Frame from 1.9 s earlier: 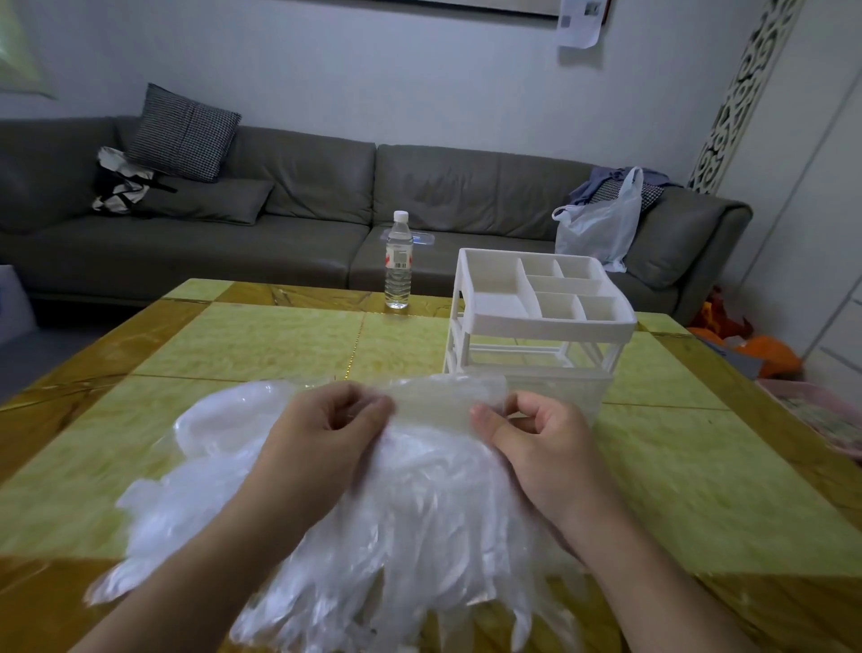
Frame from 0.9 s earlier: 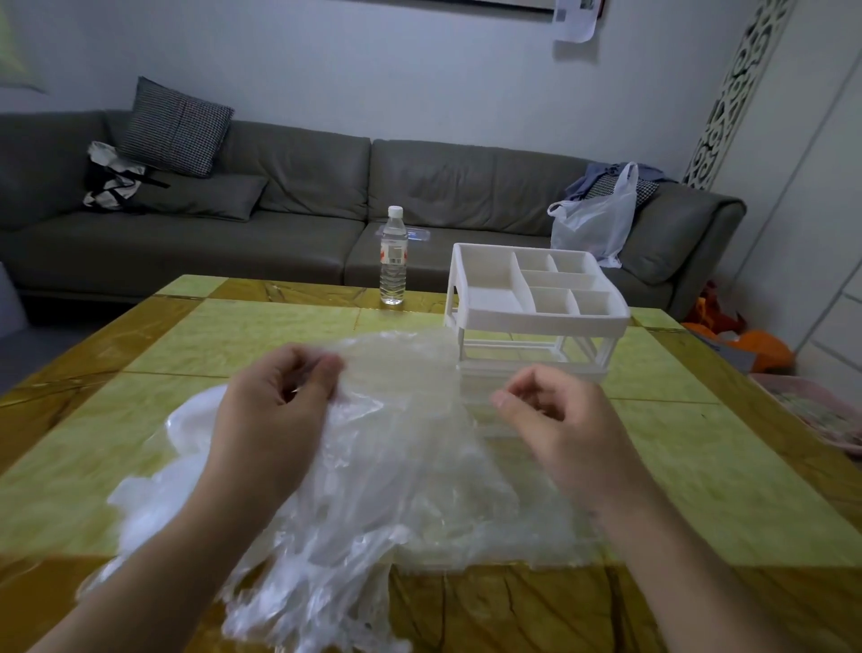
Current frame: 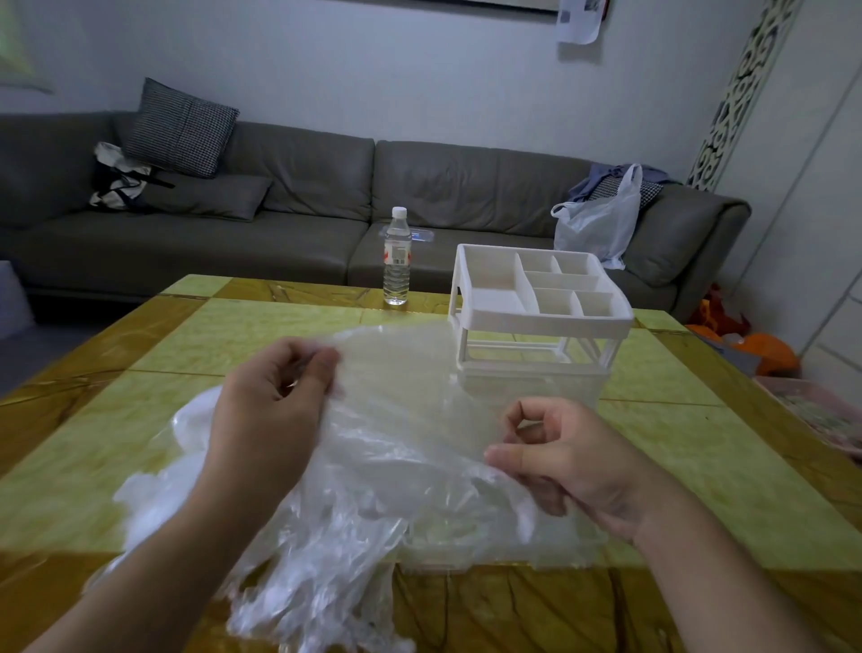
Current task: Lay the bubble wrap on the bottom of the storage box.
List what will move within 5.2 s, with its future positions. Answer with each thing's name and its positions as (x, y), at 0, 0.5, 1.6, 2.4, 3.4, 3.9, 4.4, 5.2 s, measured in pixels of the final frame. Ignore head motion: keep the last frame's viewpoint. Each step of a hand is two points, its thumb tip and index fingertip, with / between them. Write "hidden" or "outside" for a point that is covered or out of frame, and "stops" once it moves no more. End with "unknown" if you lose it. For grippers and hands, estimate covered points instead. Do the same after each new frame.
bunch of clear plastic gloves: (397, 438) (457, 497) (505, 467) (501, 428) (533, 486) (532, 485) (507, 515) (501, 463)
left hand: (329, 354)/(339, 374) (413, 390)/(424, 415) (358, 372)/(370, 382) (408, 370)/(404, 362) (427, 525)/(474, 493) (498, 501)/(493, 472) (496, 522)/(492, 475) (510, 535)/(498, 527)
right hand: (484, 462)/(512, 453) (454, 412)/(462, 427) (528, 382)/(518, 392) (514, 352)/(505, 355) (536, 446)/(544, 457) (539, 462)/(543, 467) (502, 476)/(501, 477) (489, 499)/(511, 457)

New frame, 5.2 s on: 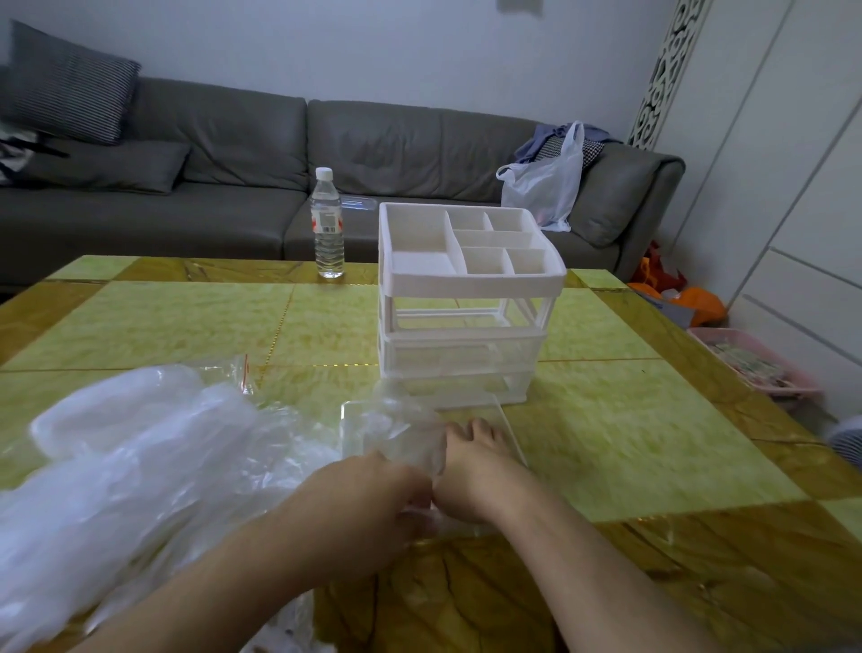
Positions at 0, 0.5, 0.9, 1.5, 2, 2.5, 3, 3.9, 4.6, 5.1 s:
bunch of clear plastic gloves: (408, 444) (435, 468) (420, 468) (259, 559) stops
bunch of clear plastic gloves: (276, 471) (276, 471) (276, 471) (276, 471) (111, 591) (135, 548) (115, 570) (39, 592) (65, 600) (81, 572)
left hand: (439, 514)/(429, 507) (410, 459)/(443, 447) (400, 475)/(391, 444) (272, 463)/(268, 410) (255, 434)/(252, 429) (239, 460)/(251, 437) (250, 449)/(258, 419) (243, 483)/(263, 480) (258, 481)/(289, 460) (253, 426)/(250, 418)
right hand: (424, 477)/(450, 429) (428, 471)/(445, 441) (433, 483)/(433, 427) (438, 431)/(423, 427) (294, 464)/(292, 455) (350, 387)/(343, 431) (331, 410)/(310, 415) (318, 431)/(312, 445) (315, 438)/(294, 431) (304, 419)/(315, 415)

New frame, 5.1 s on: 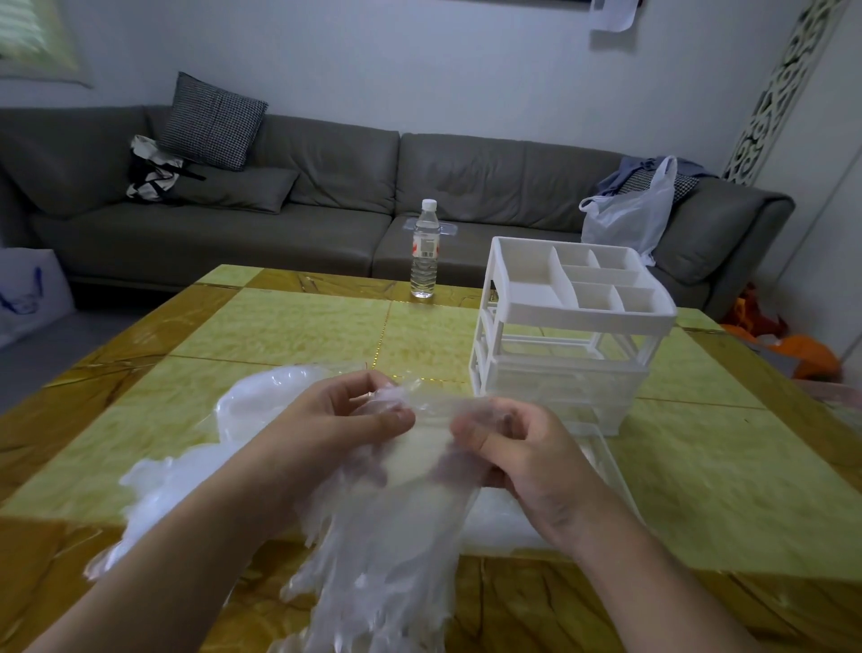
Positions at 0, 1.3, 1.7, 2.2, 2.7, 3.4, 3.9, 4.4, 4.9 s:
bunch of clear plastic gloves: (397, 505) (301, 449) (275, 427) (422, 492) (408, 478) (401, 471) (373, 472) (428, 477) (444, 477)
left hand: (414, 424)/(399, 417) (316, 403)/(319, 408) (287, 376)/(307, 382) (420, 431)/(425, 428) (398, 403)/(402, 415) (370, 379)/(359, 334) (351, 364)/(357, 372) (360, 385)/(366, 375) (388, 414)/(383, 424)
right hand: (449, 423)/(448, 422) (431, 498)/(416, 498) (457, 425)/(463, 393) (437, 420)/(452, 376) (463, 401)/(462, 382) (448, 416)/(447, 420) (486, 451)/(460, 430) (455, 419)/(457, 421) (465, 416)/(464, 418)

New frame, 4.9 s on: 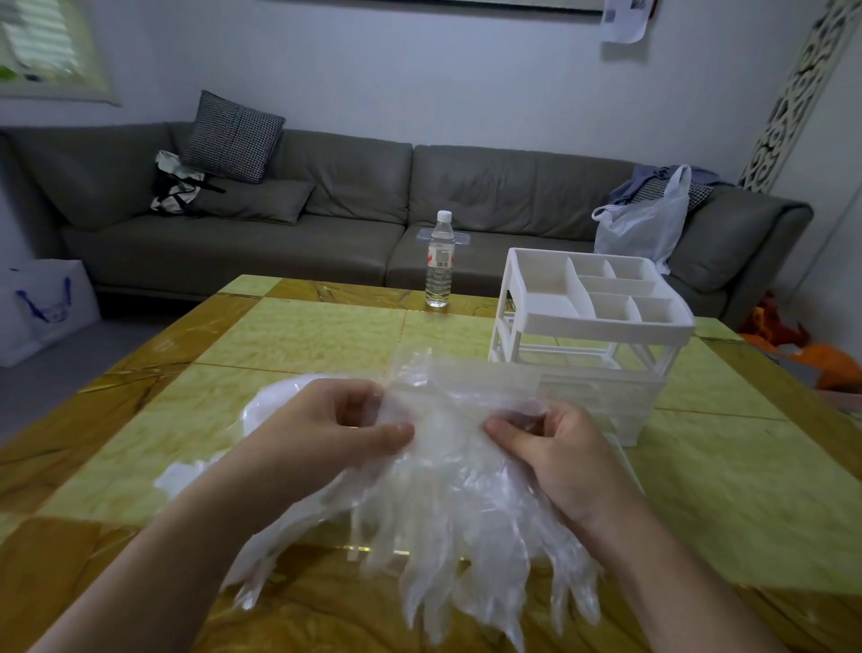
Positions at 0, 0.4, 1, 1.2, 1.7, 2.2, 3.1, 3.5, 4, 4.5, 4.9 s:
bunch of clear plastic gloves: (465, 485) (469, 477) (453, 500) (454, 493) (452, 495) (466, 469) (474, 509) (446, 501) (488, 531) (534, 412) (531, 436)
left hand: (413, 422)/(407, 431) (386, 393)/(398, 405) (416, 433)/(411, 439) (413, 413)/(418, 432) (403, 392)/(418, 422) (337, 352)/(367, 371) (473, 406)/(492, 436) (435, 410)/(439, 425) (476, 476)/(470, 475) (464, 465)/(483, 460) (584, 534)/(554, 487)
right hand: (485, 424)/(485, 427) (502, 418)/(498, 418) (486, 421)/(508, 390) (505, 402)/(520, 397) (521, 397)/(535, 406) (545, 399)/(550, 407) (488, 392)/(508, 411) (484, 421)/(475, 369) (492, 436)/(494, 420) (595, 356)/(525, 423) (566, 416)/(561, 406)

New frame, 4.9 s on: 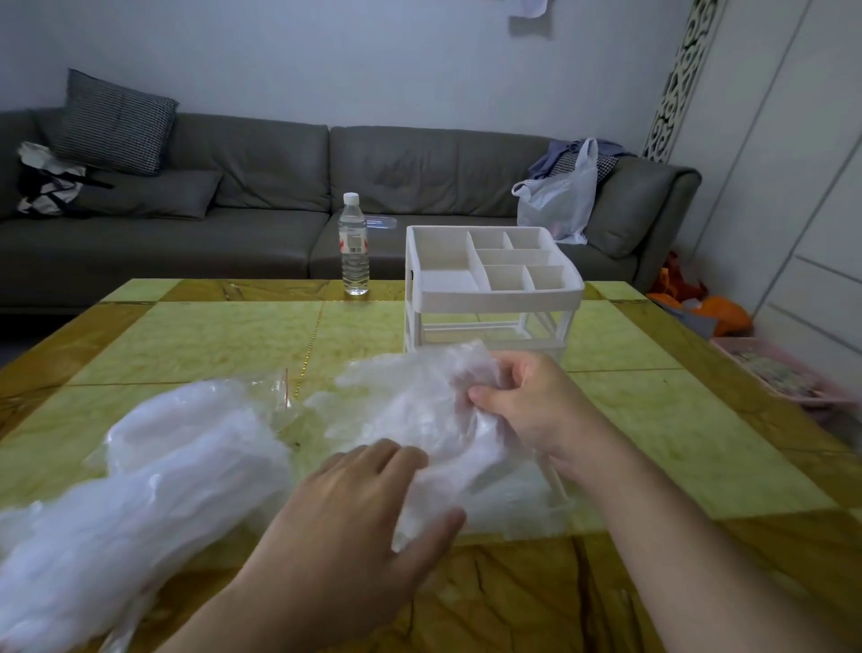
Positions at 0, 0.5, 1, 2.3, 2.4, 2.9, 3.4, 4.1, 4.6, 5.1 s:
bunch of clear plastic gloves: (431, 417) (484, 468) (489, 467) (450, 467) (455, 472) (459, 476) (454, 475) (451, 477) (439, 481) (417, 520)
left hand: (461, 513)/(443, 468) (465, 488)/(456, 454) (472, 494)/(461, 454) (421, 507)/(433, 520) (429, 506)/(436, 505) (449, 506)/(426, 452) (442, 498)/(422, 441) (400, 488)/(413, 481) (417, 446)/(436, 426) (195, 448)/(201, 430)
right hand: (463, 392)/(459, 384) (503, 451)/(487, 438) (518, 429)/(517, 400) (453, 504)/(455, 440) (455, 504)/(459, 442) (427, 519)/(432, 453) (453, 475)/(447, 437) (460, 480)/(432, 421) (474, 462)/(466, 429) (421, 443)/(410, 432)

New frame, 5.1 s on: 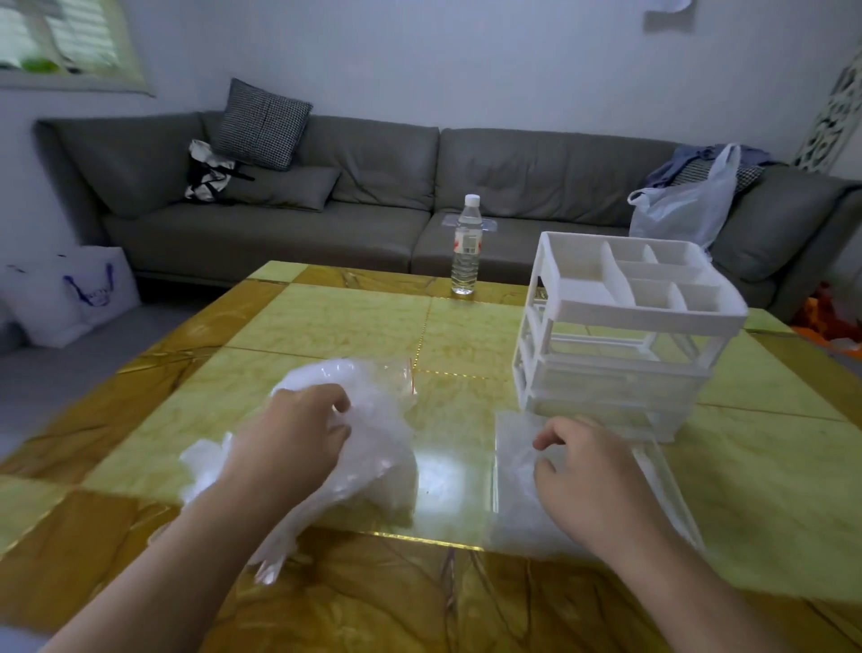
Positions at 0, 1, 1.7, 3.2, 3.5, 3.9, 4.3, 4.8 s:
thin clear plastic glove: hidden (316, 550) (390, 544) (446, 518) (461, 529) (444, 532) (461, 512) (476, 519)
left hand: (344, 419)/(348, 403) (393, 470)/(395, 446) (373, 468)/(383, 504) (442, 468)/(448, 460) (447, 490)/(455, 474) (442, 456)/(454, 455) (435, 424)/(425, 407) (439, 431)/(443, 436)
right hand: (549, 452)/(536, 440) (460, 478)/(444, 455) (434, 506)/(412, 510) (484, 488)/(499, 393) (528, 412)/(527, 450) (482, 457)/(499, 433) (502, 451)/(507, 468) (505, 451)/(516, 447)

